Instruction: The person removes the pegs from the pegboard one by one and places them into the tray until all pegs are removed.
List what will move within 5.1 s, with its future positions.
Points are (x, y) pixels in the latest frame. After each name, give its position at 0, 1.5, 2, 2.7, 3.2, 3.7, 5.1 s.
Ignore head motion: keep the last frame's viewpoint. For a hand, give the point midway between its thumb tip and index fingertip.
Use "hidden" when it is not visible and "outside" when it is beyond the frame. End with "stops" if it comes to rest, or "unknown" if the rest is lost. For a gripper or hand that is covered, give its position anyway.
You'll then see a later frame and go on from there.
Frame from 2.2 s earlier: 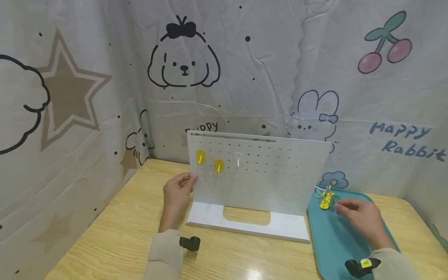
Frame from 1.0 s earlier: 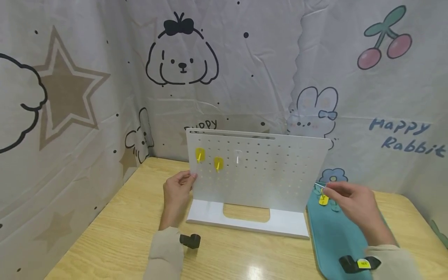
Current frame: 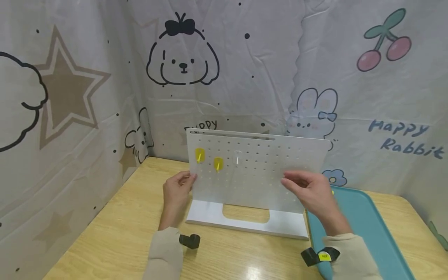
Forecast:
white peg hook: (238, 156) (238, 156) (239, 156) (262, 165) (288, 180) (316, 189) (339, 192)
right hand: (280, 176) (235, 167) (235, 165) (260, 176) (286, 189) (314, 197) (339, 195)

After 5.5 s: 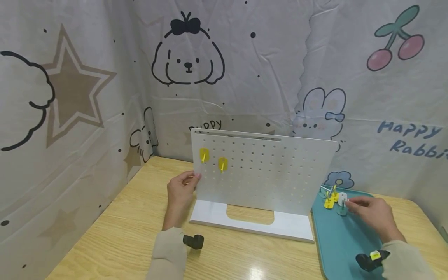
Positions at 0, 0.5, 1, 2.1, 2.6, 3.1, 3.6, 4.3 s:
right hand: (345, 200) (347, 194) (330, 190) (271, 183) (252, 178) (235, 176) (223, 175) (219, 173)

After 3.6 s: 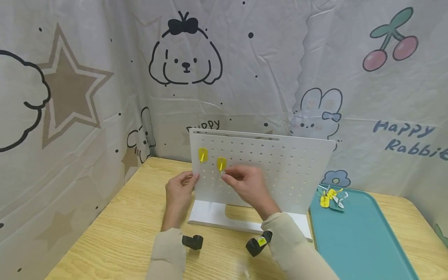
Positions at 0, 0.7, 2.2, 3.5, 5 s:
yellow peg hook: (221, 164) (221, 164) (262, 171) (337, 195) (349, 203)
right hand: (222, 175) (217, 173) (261, 181) (336, 201) (351, 203)

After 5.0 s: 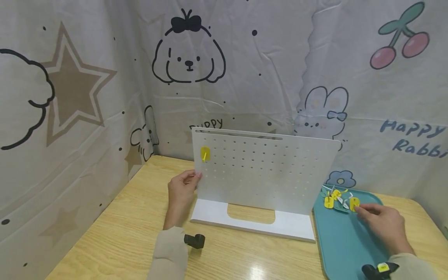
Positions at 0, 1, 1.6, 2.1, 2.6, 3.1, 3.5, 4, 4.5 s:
right hand: (356, 205) (340, 194) (312, 190) (288, 185) (267, 180) (242, 176) (227, 172) (213, 168) (203, 163)

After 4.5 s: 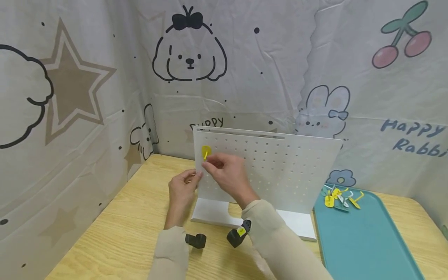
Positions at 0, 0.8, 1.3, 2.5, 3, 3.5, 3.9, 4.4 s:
yellow peg hook: (206, 152) (206, 151) (213, 154) (284, 181) (318, 190) (351, 195) (360, 199) (354, 205)
right hand: (204, 162) (202, 160) (210, 164) (283, 190) (317, 200) (349, 200) (359, 202) (355, 204)

